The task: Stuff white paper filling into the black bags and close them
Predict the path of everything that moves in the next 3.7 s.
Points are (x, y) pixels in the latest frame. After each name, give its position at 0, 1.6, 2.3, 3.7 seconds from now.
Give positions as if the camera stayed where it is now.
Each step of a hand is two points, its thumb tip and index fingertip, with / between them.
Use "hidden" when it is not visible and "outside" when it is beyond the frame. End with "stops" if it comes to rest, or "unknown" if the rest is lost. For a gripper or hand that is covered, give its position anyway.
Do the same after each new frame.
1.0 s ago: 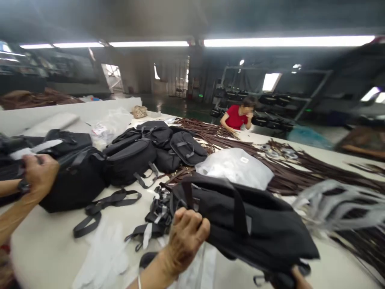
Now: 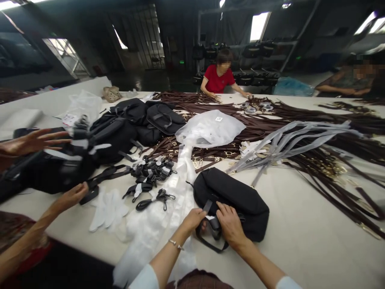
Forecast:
black bag with gray handles: (232, 203) (221, 197) (220, 205) (219, 212)
rolled black strap with white wrap: (214, 227) (252, 194) (248, 239) (232, 195)
left hand: (210, 208)/(205, 218) (218, 223)/(217, 210) (228, 214)/(229, 204) (231, 198)/(229, 192)
right hand: (223, 216)/(216, 215) (235, 189)/(234, 191) (246, 231)/(240, 232) (238, 193)/(233, 194)

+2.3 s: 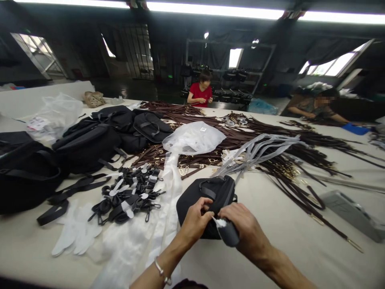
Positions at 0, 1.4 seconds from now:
rolled black strap with white wrap: (227, 231) (215, 194)
left hand: (211, 213)/(212, 205) (214, 197)/(212, 192)
right hand: (226, 225)/(221, 227) (219, 192)/(215, 193)

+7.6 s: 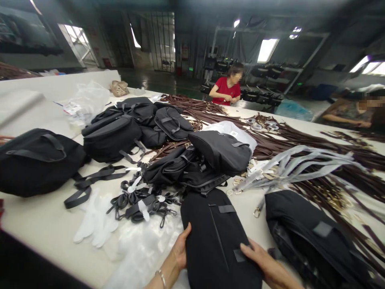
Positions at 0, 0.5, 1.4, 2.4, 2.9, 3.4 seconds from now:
black bag with gray handles: (218, 241) (235, 250) (224, 267) (248, 246) (236, 239) (225, 234)
right hand: (244, 244)/(236, 237) (257, 252)/(255, 229) (244, 266)/(245, 247) (273, 252)/(270, 246) unknown

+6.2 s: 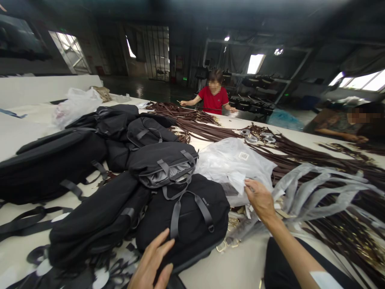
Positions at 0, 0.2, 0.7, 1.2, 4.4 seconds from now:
white paper filling: (238, 183) (227, 235) outside outside hidden
left hand: (167, 261)/(174, 242) outside/(201, 253) outside outside outside
right hand: (245, 188)/(242, 186) (229, 250)/(233, 253) outside outside outside

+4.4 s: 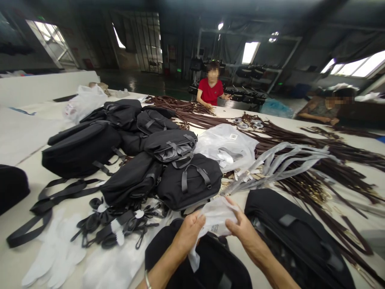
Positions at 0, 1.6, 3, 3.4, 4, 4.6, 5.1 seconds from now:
black bag with gray handles: (295, 237) (295, 237) (295, 237) (295, 237) (295, 237) (334, 250) (361, 280)
black bag with gray handles: (189, 181) (224, 230) (220, 226) stops
white paper filling: hidden hidden hidden (234, 175) outside outside hidden
left hand: (209, 215)/(213, 223) (201, 194)/(216, 187) unknown
right hand: (223, 219)/(220, 208) (223, 250)/(218, 251) (229, 161)/(229, 162) (230, 175)/(225, 175) outside outside (300, 261)/(292, 262)

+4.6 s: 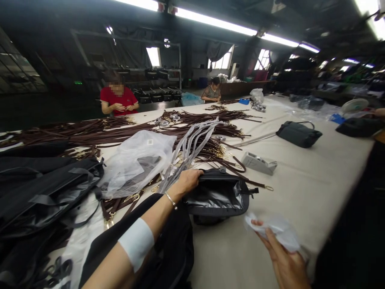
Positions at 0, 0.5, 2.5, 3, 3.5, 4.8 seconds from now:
black bag with gray handles: (215, 195) (226, 206) (192, 176) (192, 176) (192, 176) hidden
white paper filling: hidden hidden hidden hidden (123, 191) (121, 211)
left hand: (197, 179)/(203, 177) (197, 182)/(204, 180) (48, 282)/(64, 269) unknown
right hand: (266, 231)/(260, 225) (208, 218)/(206, 223) unknown

